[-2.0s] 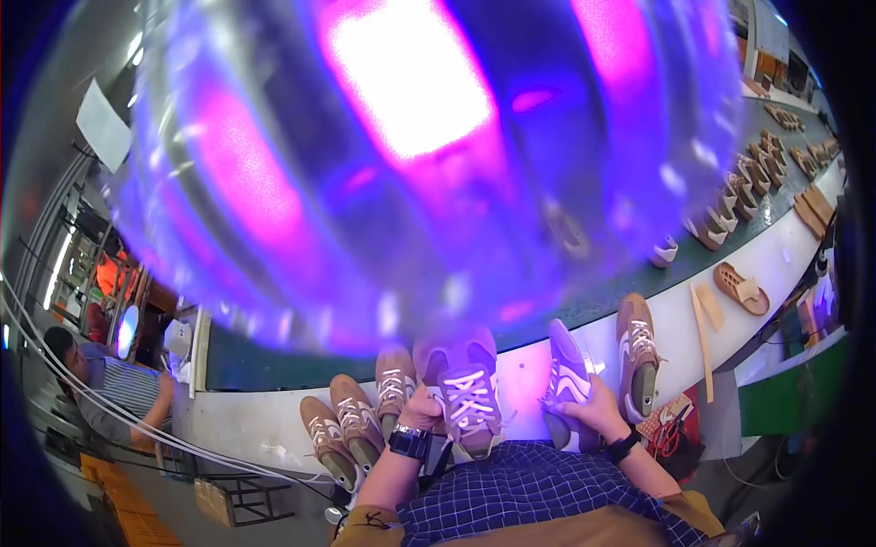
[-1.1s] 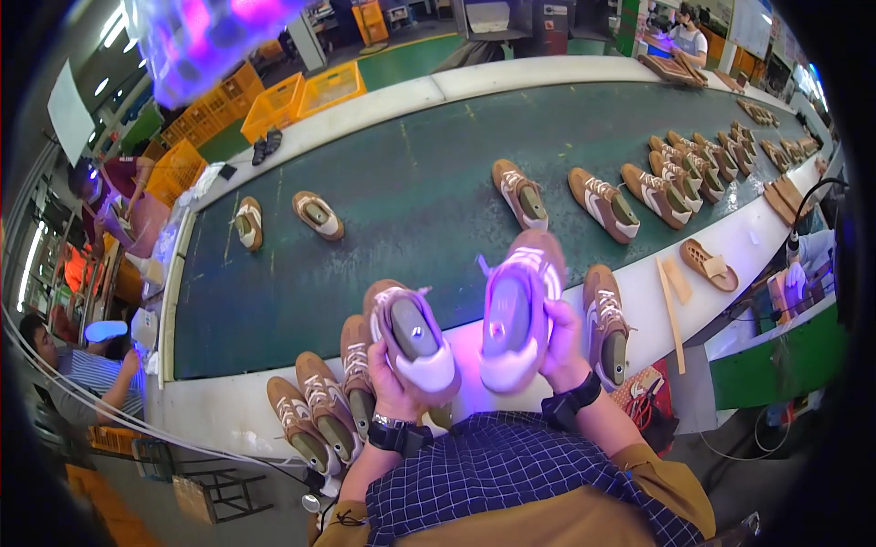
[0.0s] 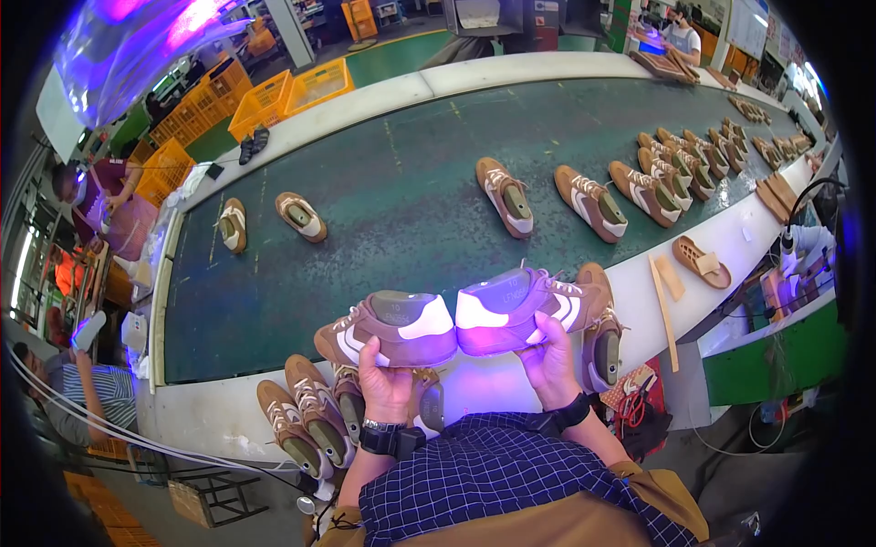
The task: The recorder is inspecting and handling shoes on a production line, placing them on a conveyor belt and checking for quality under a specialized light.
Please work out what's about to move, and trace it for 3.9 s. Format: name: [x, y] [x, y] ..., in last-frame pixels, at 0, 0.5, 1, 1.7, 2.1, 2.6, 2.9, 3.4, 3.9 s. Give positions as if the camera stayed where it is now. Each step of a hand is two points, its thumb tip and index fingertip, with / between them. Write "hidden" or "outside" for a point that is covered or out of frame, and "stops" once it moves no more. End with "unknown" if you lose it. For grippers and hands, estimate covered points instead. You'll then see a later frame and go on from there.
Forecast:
brown sneaker with white stripes: [387, 331] [387, 331] [389, 330] [377, 332] [394, 340] [413, 348] [399, 352] [384, 320] [441, 381]
brown sneaker with white stripes: [526, 312] [527, 312] [525, 314] [528, 316] [527, 326] [525, 380] stops
brown sneaker with white stripes: [504, 197] [504, 197] [504, 197] [504, 197] [504, 197] [504, 197] [496, 196] [481, 207] [532, 346]
thin blue pen tool: hidden hidden hidden hidden hidden [565, 254] [534, 190] hidden hidden
left hand: [374, 339]/[376, 323] [376, 338]/[378, 323] [375, 338]/[377, 321] [374, 340]/[374, 324] [386, 345]/[388, 325] [392, 349]/[419, 331] [377, 351]/[400, 327] [369, 343]/[395, 313] [394, 359]/[420, 326]
right hand: [541, 314]/[528, 302] [541, 315]/[527, 305] [543, 314]/[528, 311] [538, 320]/[528, 310] [548, 331]/[537, 315] [538, 296]/[546, 288] [494, 212]/[513, 202] [493, 230]/[482, 226] [509, 346]/[482, 323]

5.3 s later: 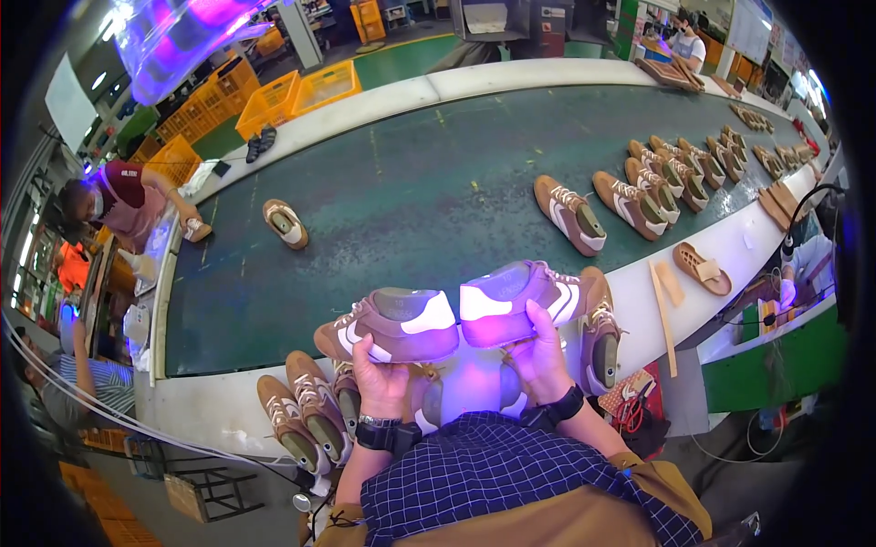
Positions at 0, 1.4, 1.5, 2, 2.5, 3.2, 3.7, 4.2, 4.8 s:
brown sneaker with white stripes: [390, 328] [391, 327] [389, 330] [408, 348] [321, 387] [312, 406] [307, 399] stops
brown sneaker with white stripes: [520, 304] [521, 307] [520, 308] [525, 318] [556, 335] [510, 366] [484, 388] [461, 346] [439, 331]
left hand: [367, 335]/[374, 318] [371, 337]/[378, 321] [370, 337]/[377, 321] [376, 340]/[396, 321] [306, 393]/[315, 376] [302, 419]/[271, 393] [460, 421]/[473, 360] [462, 372]/[460, 321] [433, 357]/[436, 302]
right hand: [533, 304]/[518, 294] [532, 310]/[517, 302] [532, 310]/[516, 303] [548, 311]/[524, 303] [582, 325]/[550, 317] [529, 356]/[502, 351] [492, 357]/[461, 367] [518, 358]/[501, 360] [546, 276]/[527, 284]

